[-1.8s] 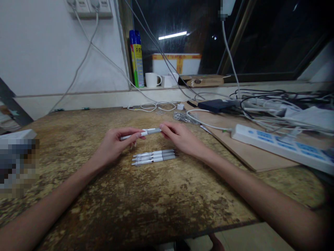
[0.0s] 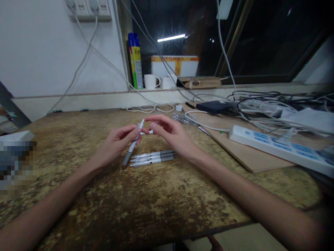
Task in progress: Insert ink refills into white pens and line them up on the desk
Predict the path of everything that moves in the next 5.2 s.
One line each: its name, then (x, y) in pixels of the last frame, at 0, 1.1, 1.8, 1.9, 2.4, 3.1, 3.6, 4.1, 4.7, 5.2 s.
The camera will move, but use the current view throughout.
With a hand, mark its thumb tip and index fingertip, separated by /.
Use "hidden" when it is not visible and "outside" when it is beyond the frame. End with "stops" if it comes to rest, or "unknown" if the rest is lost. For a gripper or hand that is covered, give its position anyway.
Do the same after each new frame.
white pen with grey grip: (133, 146) (177, 123) (177, 123) (177, 123) (176, 121) (150, 136) (148, 145) (151, 151) stops
left hand: (141, 130)/(144, 138) (135, 129)/(143, 135) (136, 130)/(144, 136) (136, 129)/(144, 136) (136, 130)/(145, 136) (146, 139)/(146, 135) (135, 148)/(136, 147) (136, 152)/(137, 154) (131, 140)/(133, 136) (132, 140)/(134, 137)
right hand: (149, 127)/(145, 124) (191, 100)/(192, 104) (192, 97)/(189, 102) (192, 97)/(189, 102) (187, 96)/(185, 105) (150, 138)/(146, 138) (162, 146)/(163, 149) (163, 148)/(163, 152) (170, 133)/(167, 131) (167, 133)/(165, 129)

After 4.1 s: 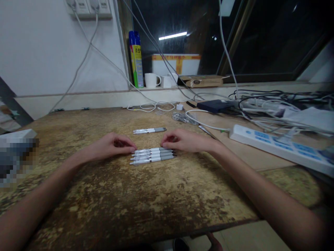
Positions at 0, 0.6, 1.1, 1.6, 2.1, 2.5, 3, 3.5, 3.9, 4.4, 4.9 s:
left hand: (136, 151)/(137, 152) (131, 138)/(133, 135) (132, 139)/(134, 135) (137, 136)/(135, 124) (140, 137)/(143, 133) (142, 137)/(143, 135) (143, 135)/(141, 142) (142, 136)/(137, 146) (141, 137)/(138, 147) stops
right hand: (163, 147)/(162, 151) (170, 132)/(167, 130) (167, 132)/(166, 128) (165, 124)/(163, 122) (159, 135)/(155, 134) (162, 136)/(158, 137) (169, 136)/(160, 135) (156, 135)/(156, 138) (154, 135)/(154, 139) (154, 139)/(153, 136) (154, 137)/(153, 139)

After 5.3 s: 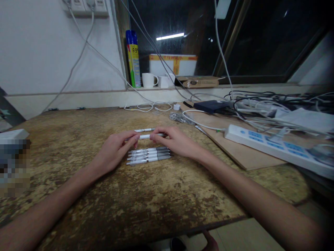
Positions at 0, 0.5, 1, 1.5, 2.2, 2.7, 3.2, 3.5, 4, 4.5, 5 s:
white pen with grey grip: (144, 137) (144, 137) (144, 137) (144, 137) (143, 135) (137, 134) (134, 133) (134, 133) (135, 133) (129, 128) (130, 130)
grey pen grip section: hidden hidden hidden hidden (159, 130) (163, 125) (167, 122) (168, 124) (169, 125) (172, 123) hidden
thin ink refill: hidden hidden hidden hidden hidden (150, 130) (148, 129) (148, 129) (149, 129) (150, 120) (148, 119)
left hand: (140, 138)/(135, 149) (140, 138)/(136, 149) (140, 138)/(136, 149) (140, 139)/(136, 149) (139, 137)/(138, 146) (134, 138)/(146, 130) (130, 137)/(142, 129) (130, 137)/(142, 130) (132, 137)/(145, 128) (126, 132)/(134, 122) (128, 134)/(135, 128)
right hand: (151, 136)/(151, 141) (151, 140)/(151, 139) (150, 138)/(151, 140) (151, 140)/(151, 140) (154, 135)/(150, 132) (156, 129)/(153, 128) (162, 124)/(159, 123) (163, 125)/(160, 127) (158, 125)/(159, 132) (168, 117)/(167, 124) (164, 122)/(164, 125)

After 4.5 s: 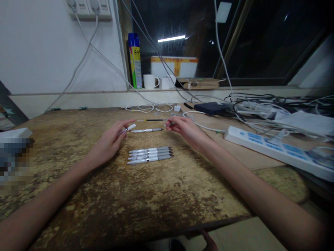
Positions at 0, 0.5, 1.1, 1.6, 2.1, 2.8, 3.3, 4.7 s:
white pen with grey grip: (130, 128) (131, 130) (132, 132) (131, 131) (133, 131) (135, 131) (139, 132) (139, 132)
grey pen grip section: (173, 124) hidden hidden (173, 124) (174, 124) (171, 126) (169, 127) (165, 125)
thin ink refill: (151, 121) (149, 119) (148, 122) (154, 126) (154, 124) (153, 125) (152, 130) (151, 129)
left hand: (127, 132)/(135, 122) (129, 134)/(136, 128) (130, 136)/(138, 130) (130, 133)/(137, 129) (133, 133)/(139, 128) (134, 134)/(141, 127) (136, 137)/(140, 132) (136, 135)/(140, 131)
right hand: (169, 118)/(167, 124) (164, 122)/(164, 126) (164, 124)/(164, 126) (168, 118)/(167, 126) (169, 117)/(170, 127) (167, 119)/(167, 127) (158, 128)/(159, 132) (160, 127)/(159, 125)

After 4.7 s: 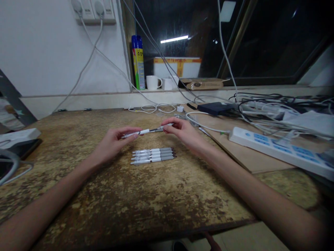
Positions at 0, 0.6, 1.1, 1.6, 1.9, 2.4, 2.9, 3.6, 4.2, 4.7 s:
white pen with grey grip: (142, 132) (146, 134) (147, 135) (148, 135) (148, 135) (149, 134) (146, 138) stops
grey pen grip section: (168, 125) (161, 131) hidden hidden hidden hidden hidden hidden hidden hidden
left hand: (140, 136)/(143, 131) (141, 138)/(146, 134) (138, 136)/(143, 129) (68, 131)/(56, 130) (73, 131)/(62, 129) (150, 139)/(154, 133) (145, 141)/(148, 139) (142, 143)/(146, 140) stops
right hand: (163, 128)/(162, 126) (156, 133)/(155, 132) (153, 134)/(153, 136) (154, 134)/(154, 136) (154, 133)/(154, 136) (153, 132)/(153, 137) (152, 136)/(151, 135) (153, 136)/(151, 136) (152, 132)/(150, 138) (149, 134)/(148, 137)

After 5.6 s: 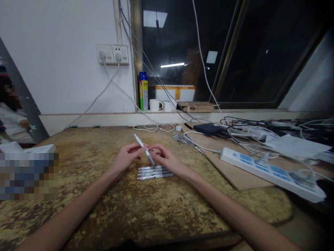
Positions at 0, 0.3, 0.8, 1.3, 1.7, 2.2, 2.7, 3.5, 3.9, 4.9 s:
white pen with grey grip: (146, 151) (145, 154) (162, 147) (164, 146) (166, 145) (166, 145) (166, 146) (167, 143) (160, 148) (150, 165)
left hand: (147, 148)/(149, 147) (150, 150)/(150, 157) (137, 141)/(142, 149) (138, 146)/(141, 154) (139, 148)/(142, 156) (139, 148)/(141, 157) (141, 149)/(142, 158) (141, 149)/(143, 156) (142, 147)/(146, 146) (142, 166)/(144, 166)
right hand: (151, 153)/(149, 151) (145, 140)/(143, 144) (171, 126)/(170, 134) (173, 129)/(173, 131) (175, 127)/(174, 130) (175, 127)/(174, 129) (176, 127)/(174, 130) (173, 127)/(173, 129) (153, 145)/(155, 143) (156, 164)/(156, 165)

